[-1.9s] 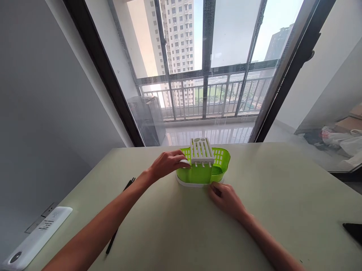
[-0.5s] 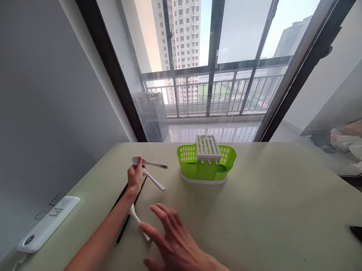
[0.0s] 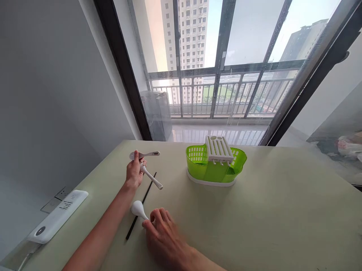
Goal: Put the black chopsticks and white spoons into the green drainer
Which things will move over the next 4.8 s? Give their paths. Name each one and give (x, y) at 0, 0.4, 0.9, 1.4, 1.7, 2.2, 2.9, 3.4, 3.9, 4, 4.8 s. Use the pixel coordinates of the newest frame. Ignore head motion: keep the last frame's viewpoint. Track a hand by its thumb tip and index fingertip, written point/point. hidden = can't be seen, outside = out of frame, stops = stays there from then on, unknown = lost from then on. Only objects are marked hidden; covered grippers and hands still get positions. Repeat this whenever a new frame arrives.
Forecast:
green plastic drainer: (215, 163) (215, 163) (215, 163) (215, 163) (215, 163) (215, 163) (215, 163) (192, 154) (158, 151) (159, 152) (155, 149)
white spoon: (141, 213) (141, 224) (182, 181) (169, 187) (164, 190) (163, 191) (163, 203) stops
white spoon: (145, 154) (151, 159) (167, 195) (161, 195) (155, 201) (157, 203) (153, 200) stops
white spoon: (151, 178) (144, 185) (139, 216) (134, 217) (130, 220) (139, 215) stops
left hand: (139, 148)/(141, 159) (150, 150)/(147, 161) (172, 179)/(159, 189) (164, 180)/(153, 191) (159, 180)/(153, 188) (159, 176)/(153, 183) (219, 162)/(216, 146) (195, 148)/(196, 139) (155, 144)/(156, 136) (162, 149)/(162, 139) (223, 187)/(224, 188)
right hand: (151, 230)/(145, 229) (159, 238)/(147, 238) (188, 195)/(181, 196) (175, 202)/(169, 198) (167, 207)/(164, 201) (162, 212)/(161, 208) (173, 207)/(174, 210) (172, 205)/(172, 206) (173, 203)/(172, 205) (175, 200)/(175, 204) (212, 189)/(211, 202)

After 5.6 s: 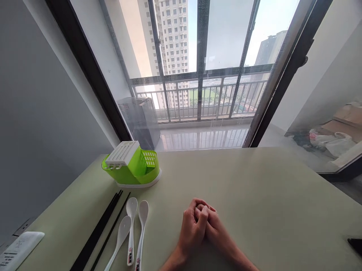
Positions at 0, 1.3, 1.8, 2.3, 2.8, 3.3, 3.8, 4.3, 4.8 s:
pair of black chopsticks: (94, 232) (94, 232) (94, 232) (94, 232) (94, 232) (104, 225) (103, 222) (98, 213) (117, 228)
pair of black chopsticks: (99, 232) (99, 232) (99, 232) (99, 232) (99, 232) (107, 225) (105, 222) (102, 212) (120, 229)
pair of black chopsticks: (111, 231) (111, 231) (111, 231) (111, 231) (111, 231) (109, 224) (108, 220) (107, 212) (123, 228)
left hand: (208, 207)/(210, 209) (207, 208)/(210, 209) (206, 208)/(211, 208) (128, 216)/(126, 206) (103, 236)/(90, 225) (98, 240)/(95, 227) (94, 239)/(96, 237) (87, 238)/(93, 235) (124, 234)/(127, 235)
right hand: (196, 210)/(198, 225) (195, 211)/(200, 225) (195, 211)/(198, 224) (194, 214)/(200, 231) stops

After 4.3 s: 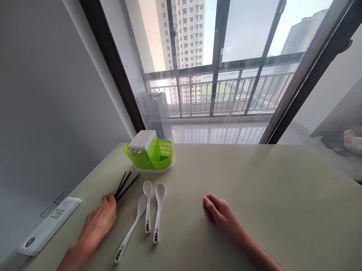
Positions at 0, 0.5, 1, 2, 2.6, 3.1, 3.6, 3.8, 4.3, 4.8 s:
white spoon: (158, 212) (158, 212) (158, 212) (158, 212) (158, 212) (158, 212) (158, 212) (159, 208) (159, 192) (190, 190)
white spoon: (148, 206) (148, 206) (148, 206) (148, 206) (148, 206) (148, 206) (148, 206) (153, 199) (158, 190) (190, 189)
white spoon: (133, 226) (133, 226) (133, 226) (133, 226) (133, 226) (142, 201) (145, 198) (145, 192) (156, 191) (188, 190)
pair of black chopsticks: (120, 188) (137, 200) (163, 196) (205, 190) (193, 223) stops
pair of black chopsticks: (123, 188) (139, 202) (165, 198) (207, 191) (202, 232) stops
pair of black chopsticks: (127, 189) (141, 202) (167, 198) (211, 192) (213, 237) stops
left hand: (113, 207)/(116, 206) (143, 206)/(143, 209) unknown
right hand: (204, 198)/(209, 214) (204, 198)/(209, 214) (204, 202)/(201, 198) (204, 205)/(199, 205) (210, 200)/(206, 201) (211, 199)/(207, 201) (210, 201)/(206, 202) (210, 200)/(205, 201) (210, 200)/(205, 201) (211, 194)/(210, 185)

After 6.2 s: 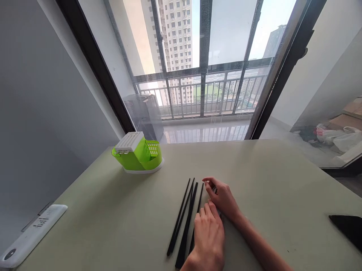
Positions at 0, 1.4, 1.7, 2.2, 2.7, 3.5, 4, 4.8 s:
green plastic drainer: (137, 154) (188, 155) (204, 155) stops
pair of black chopsticks: (179, 218) (179, 218) (179, 218) (179, 218) (179, 218) (179, 218) (175, 210) (163, 194)
left hand: (210, 217)/(214, 205) (192, 142)/(188, 141) (216, 143)/(207, 142) (175, 157)/(177, 157) (165, 176)/(162, 187) (186, 203)/(177, 207) (179, 200)/(175, 199) (169, 188)/(168, 188)
right hand: (205, 182)/(202, 182) (221, 172)/(219, 171) (225, 169)/(225, 168) (230, 170)/(229, 170) (227, 173)/(228, 162) (221, 173)/(221, 167) stops

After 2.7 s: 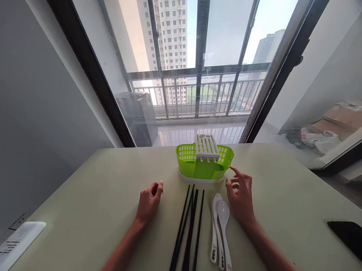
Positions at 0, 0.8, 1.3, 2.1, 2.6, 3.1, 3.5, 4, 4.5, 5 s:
pair of black chopsticks: (182, 227) (182, 227) (176, 223) (162, 205) (149, 198) (162, 189) (185, 195) (180, 199) (187, 189) (196, 135)
left hand: (164, 183)/(161, 196) (187, 213)/(178, 217) (179, 210)/(175, 209) (168, 197)/(167, 196) (156, 191)/(158, 191) (166, 190)/(166, 188) (180, 200)/(180, 199) (183, 203)/(185, 202) (189, 207)/(190, 204) (188, 204)/(186, 201)
right hand: (229, 179)/(230, 168) (223, 180)/(222, 173) (224, 180)/(223, 172) (225, 180)/(224, 174) (227, 178)/(231, 170) (235, 180)/(236, 175) (183, 201)/(179, 187) (177, 190)/(178, 198) (192, 171)/(200, 182) (202, 116)/(203, 123)

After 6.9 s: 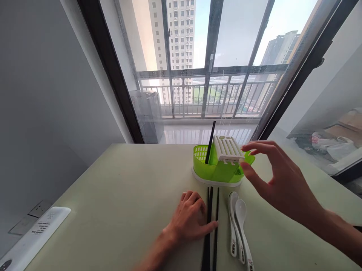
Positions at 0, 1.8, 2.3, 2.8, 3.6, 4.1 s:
pair of black chopsticks: (209, 218) (189, 198) (196, 215) (194, 190) (206, 191) (210, 198)
left hand: (217, 227)/(205, 215) (189, 195)/(191, 197) (206, 236)/(202, 217) (192, 190)/(194, 202) (198, 200)/(205, 205) (208, 204)/(218, 214)
right hand: (243, 165)/(242, 151) (253, 245)/(234, 241) (235, 240)/(231, 249) (231, 254)/(228, 264) (199, 180)/(207, 197) (206, 182)/(212, 196)

